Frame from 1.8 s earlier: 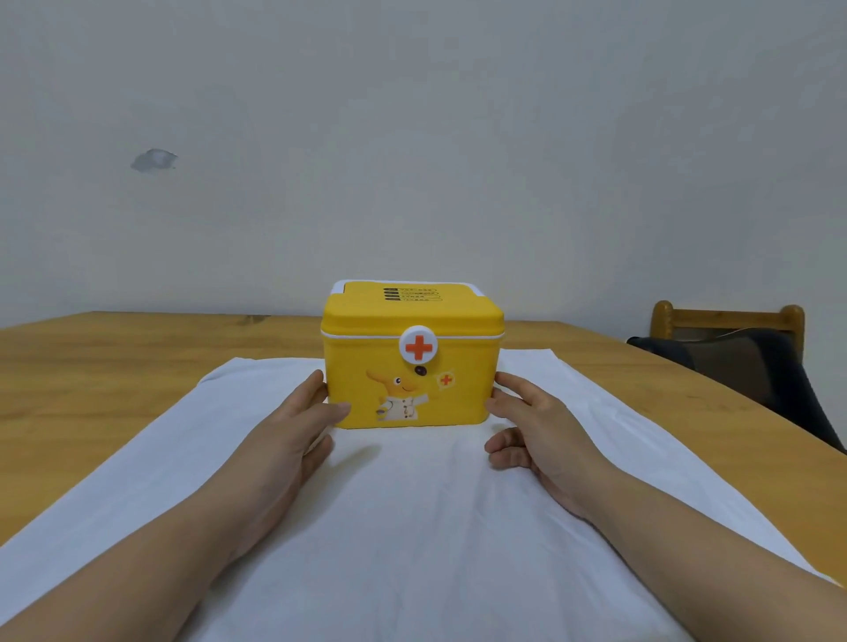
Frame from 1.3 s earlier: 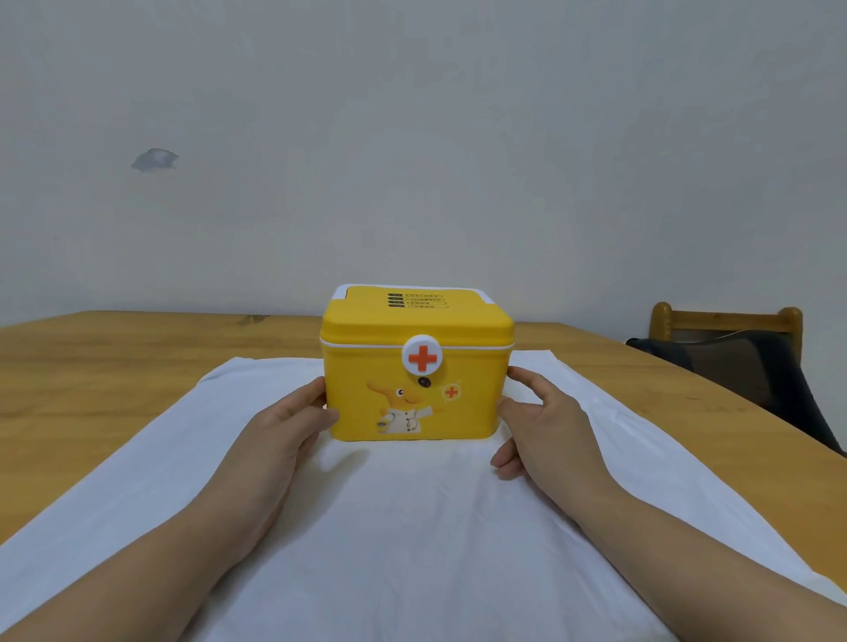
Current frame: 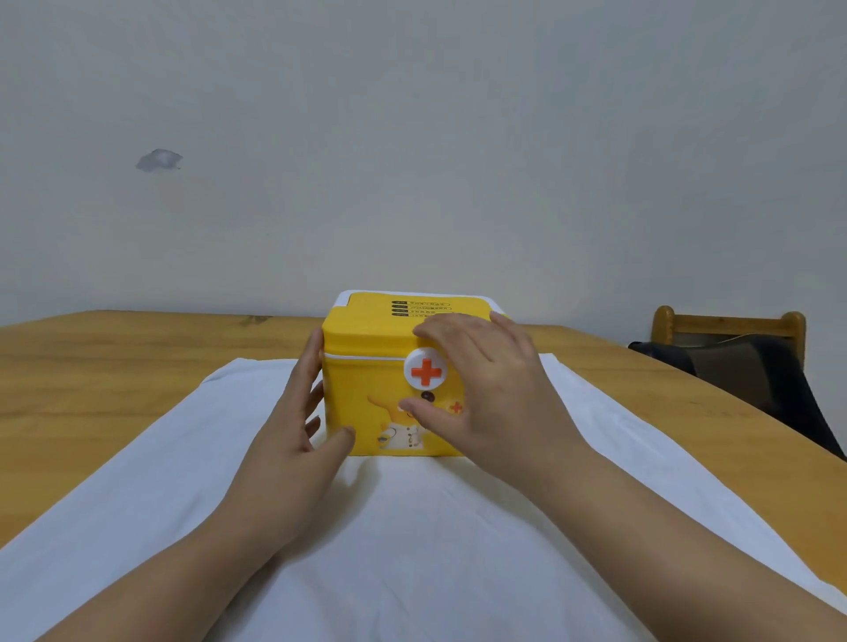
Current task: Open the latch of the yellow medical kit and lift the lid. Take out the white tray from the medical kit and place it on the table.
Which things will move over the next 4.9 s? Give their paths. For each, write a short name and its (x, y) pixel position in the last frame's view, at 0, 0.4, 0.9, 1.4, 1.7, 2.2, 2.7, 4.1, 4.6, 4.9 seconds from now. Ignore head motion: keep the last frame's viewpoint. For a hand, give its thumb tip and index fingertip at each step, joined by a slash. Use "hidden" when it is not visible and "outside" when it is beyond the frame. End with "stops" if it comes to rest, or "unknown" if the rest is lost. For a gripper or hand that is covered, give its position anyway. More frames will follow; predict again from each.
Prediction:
left hand: (353, 423)/(321, 322) (350, 425)/(323, 323) (348, 425)/(322, 323) (343, 423)/(320, 327) (343, 425)/(319, 327) (340, 422)/(309, 334) (348, 411)/(331, 324) (342, 421)/(345, 337) stops
right hand: (407, 401)/(424, 337) (418, 389)/(428, 337) (420, 383)/(433, 332) (417, 375)/(432, 317) (439, 361)/(440, 339) (467, 364)/(462, 340) (537, 334)/(522, 318) (511, 277)/(493, 265) (488, 280)/(471, 269) (483, 285)/(467, 274)

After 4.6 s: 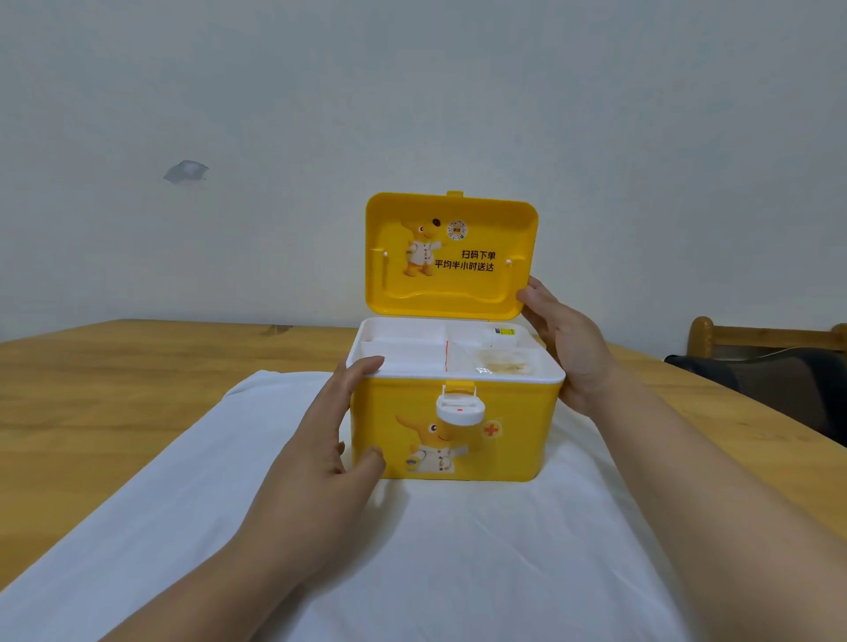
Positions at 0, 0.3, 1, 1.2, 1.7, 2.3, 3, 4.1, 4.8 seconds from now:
white divided tray: (453, 349) (453, 349) (453, 349) (453, 349) (451, 348) (451, 337) (485, 321) (625, 346) (676, 425)
left hand: (369, 444)/(374, 353) (367, 445)/(372, 353) (367, 445)/(371, 354) (367, 445)/(371, 353) (375, 452)/(364, 351) (382, 454)/(347, 348) (378, 455)/(349, 350) stops
right hand: (522, 292)/(502, 280) (516, 297)/(498, 285) (502, 319)/(496, 328) (511, 291)/(504, 294) (436, 351)/(477, 377) (439, 365)/(458, 339) (467, 355)/(489, 311) (596, 360)/(627, 374) (578, 412)/(637, 453)

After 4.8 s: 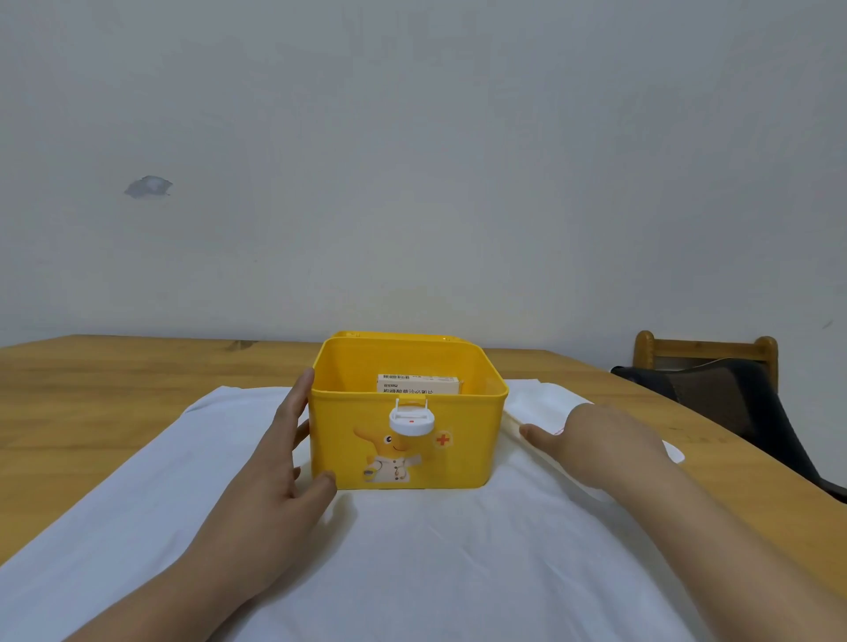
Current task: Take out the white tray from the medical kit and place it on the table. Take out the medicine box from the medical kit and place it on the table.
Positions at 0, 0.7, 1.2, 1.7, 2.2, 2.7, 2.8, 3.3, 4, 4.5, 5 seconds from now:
blue and white medicine box: hidden hidden hidden hidden hidden (397, 385) (396, 378) (398, 342) (313, 360) (226, 384) (252, 440)
left hand: (332, 467)/(310, 368) (333, 468)/(306, 370) (332, 461)/(311, 369) (334, 458)/(311, 369) (336, 458)/(310, 367) (332, 462)/(311, 368) (330, 463)/(311, 368) (333, 461)/(315, 367) (240, 373)/(248, 345) (182, 390)/(165, 405) (228, 426)/(197, 452)
right hand: (523, 420)/(574, 455) (528, 372)/(563, 394) (421, 344)/(427, 357) (427, 377)/(417, 379) (411, 386)/(421, 389) (425, 379)/(421, 375) (426, 379)/(420, 370) (443, 320)/(434, 313) (370, 308)/(364, 310) (440, 301)/(428, 300) (458, 335)/(458, 326)

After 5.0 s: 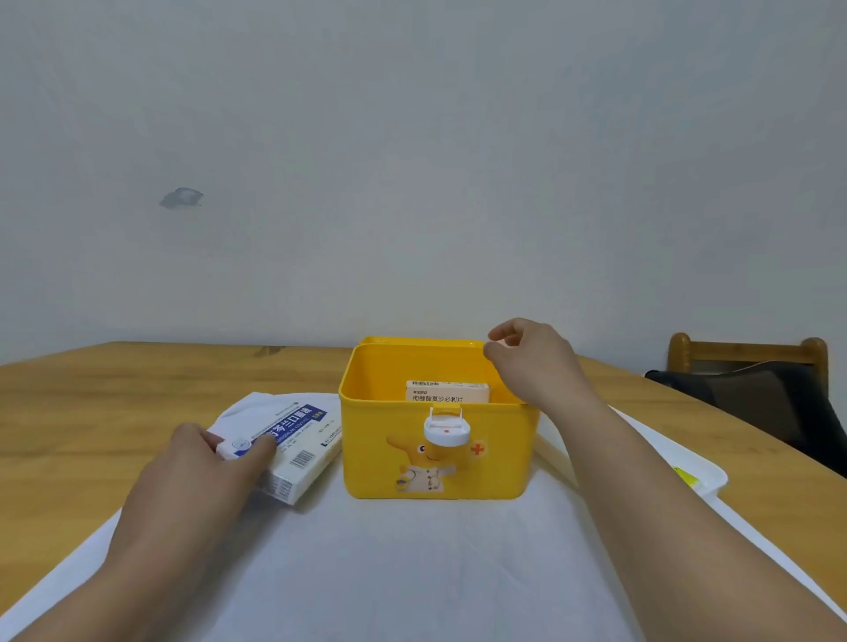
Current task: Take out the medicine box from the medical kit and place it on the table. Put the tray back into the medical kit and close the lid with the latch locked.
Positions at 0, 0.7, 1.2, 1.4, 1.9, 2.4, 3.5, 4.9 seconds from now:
white divided tray: (658, 453) (626, 461) (632, 432) (635, 398) (527, 304) (457, 344) (436, 372) (441, 378)
blue and white medicine box: (286, 449) (297, 457) (302, 456) (303, 457) (308, 463) stops
left hand: (263, 435)/(233, 461) (311, 444)/(287, 421) (322, 441)/(307, 414) (324, 444)/(309, 413) (354, 472)/(348, 384) (363, 481)/(366, 395) (355, 484)/(364, 387) (353, 493)/(364, 382)
right hand: (489, 341)/(489, 332) (535, 443)/(548, 443) (552, 423)/(581, 417) (560, 384)/(582, 383) (469, 331)/(488, 273) (417, 366)/(413, 309) (406, 346)/(404, 331) (504, 359)/(512, 326)

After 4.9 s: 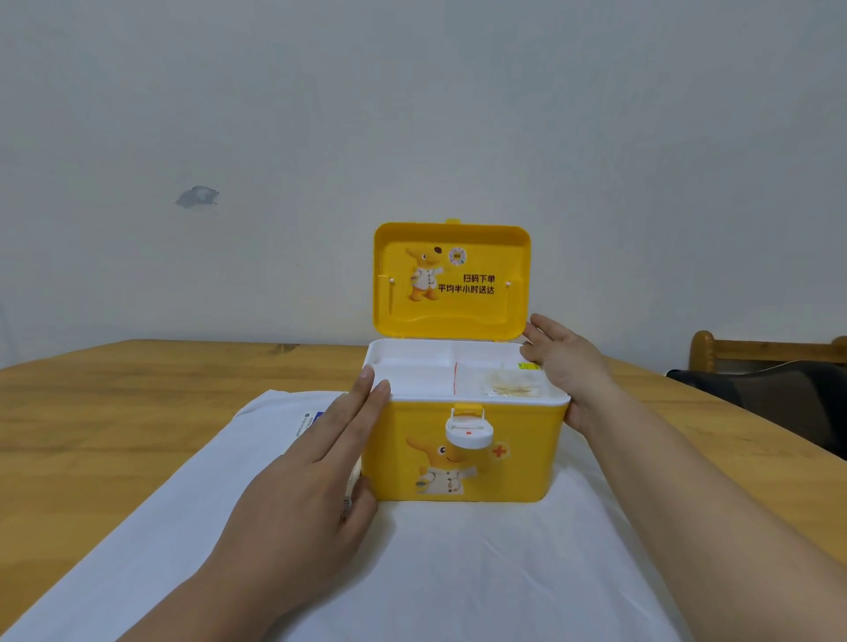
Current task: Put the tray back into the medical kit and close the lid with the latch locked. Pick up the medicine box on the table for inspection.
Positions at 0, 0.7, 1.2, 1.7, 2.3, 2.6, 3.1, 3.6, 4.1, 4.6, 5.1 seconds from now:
yellow medical kit: (462, 420) (462, 417) (461, 417) (462, 418) (458, 418) (458, 419) (458, 419) (454, 413) (457, 397) stops
blue and white medicine box: (315, 429) (315, 429) (315, 429) (315, 429) (315, 429) (315, 429) (315, 429) (315, 429) (330, 471) (336, 498) (402, 528)
left hand: (371, 494)/(383, 381) (367, 492)/(384, 388) (367, 489)/(332, 371) (361, 498)/(358, 385) (362, 494)/(347, 379) (368, 489)/(347, 379) (369, 491)/(347, 378) (371, 509)/(358, 392) (378, 499)/(365, 406) (339, 473)/(308, 518) (389, 491)/(402, 489)
right hand: (523, 357)/(531, 324) (534, 365)/(519, 352) (550, 354)/(523, 331) (536, 348)/(518, 339) (467, 395)/(478, 370) (465, 394)/(469, 361) (466, 400)/(470, 367) (460, 405)/(465, 361) (460, 396)/(465, 353) (410, 471)/(390, 467) (429, 527)/(413, 502)

